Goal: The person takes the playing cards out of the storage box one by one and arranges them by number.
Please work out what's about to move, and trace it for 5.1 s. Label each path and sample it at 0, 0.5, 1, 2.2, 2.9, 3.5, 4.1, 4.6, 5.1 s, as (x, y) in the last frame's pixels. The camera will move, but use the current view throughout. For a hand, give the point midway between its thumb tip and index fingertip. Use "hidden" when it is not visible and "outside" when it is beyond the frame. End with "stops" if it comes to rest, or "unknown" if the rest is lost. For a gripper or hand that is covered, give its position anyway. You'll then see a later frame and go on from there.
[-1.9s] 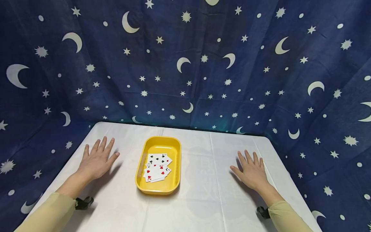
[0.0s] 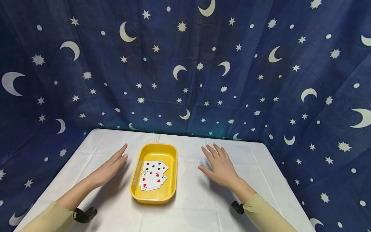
six of spades card: (153, 166) (153, 166) (153, 166) (151, 166) (156, 171) (154, 176) (156, 176) (156, 173) (176, 157)
left hand: (126, 150) (135, 154) (138, 159) stops
right hand: (202, 158) (184, 155) (168, 154) (155, 167) (157, 177) (154, 175) (156, 176) (156, 173) (175, 157)

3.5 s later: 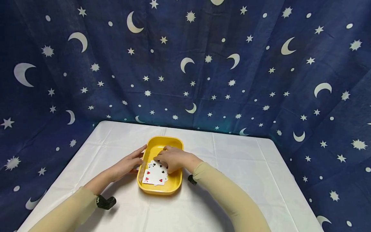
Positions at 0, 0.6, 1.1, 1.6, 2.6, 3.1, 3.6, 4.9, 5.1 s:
six of spades card: (161, 169) (162, 169) (163, 166) (183, 151) (216, 157) stops
right hand: (161, 168) (162, 169) (162, 166) (182, 151) (216, 157) (216, 160) (216, 161) (207, 152) (202, 152)

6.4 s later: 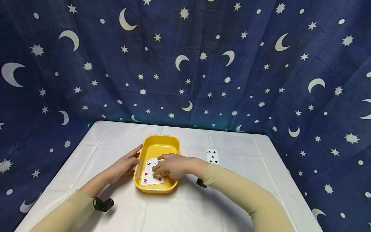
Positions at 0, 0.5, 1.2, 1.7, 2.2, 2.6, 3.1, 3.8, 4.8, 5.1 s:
four of hearts card: (152, 177) (156, 173) (156, 172) (157, 173) (156, 173) (156, 173) (155, 171) (179, 153) (214, 166) (217, 174)
right hand: (159, 177) (162, 174) (159, 169) (158, 173) (158, 174) (157, 174) (157, 171) (181, 154) (217, 168) (220, 174)

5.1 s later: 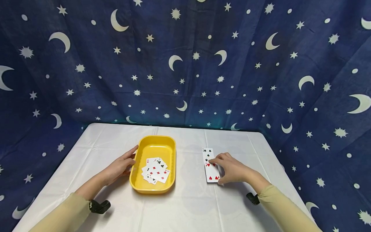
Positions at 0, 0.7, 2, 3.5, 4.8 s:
right hand: (215, 172) (215, 177) (215, 172) (161, 163) (156, 174)

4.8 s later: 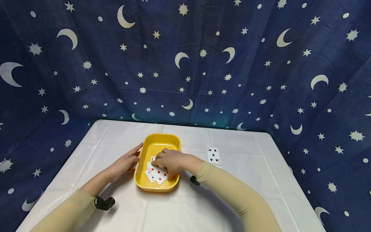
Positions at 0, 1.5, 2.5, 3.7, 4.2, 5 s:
five of diamonds card: (159, 173) (170, 155) (216, 148) (228, 156) stops
right hand: (160, 173) (170, 157) (217, 148) (230, 157) stops

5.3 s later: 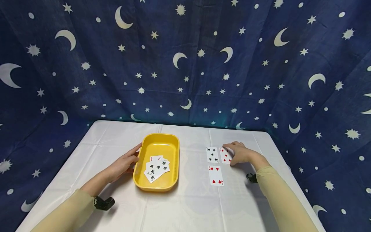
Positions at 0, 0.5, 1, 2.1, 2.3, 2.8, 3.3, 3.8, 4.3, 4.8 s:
right hand: (229, 156) (224, 148) (205, 144) (164, 159) (164, 164) (164, 169) (158, 171) (160, 174) (158, 171) (157, 171)

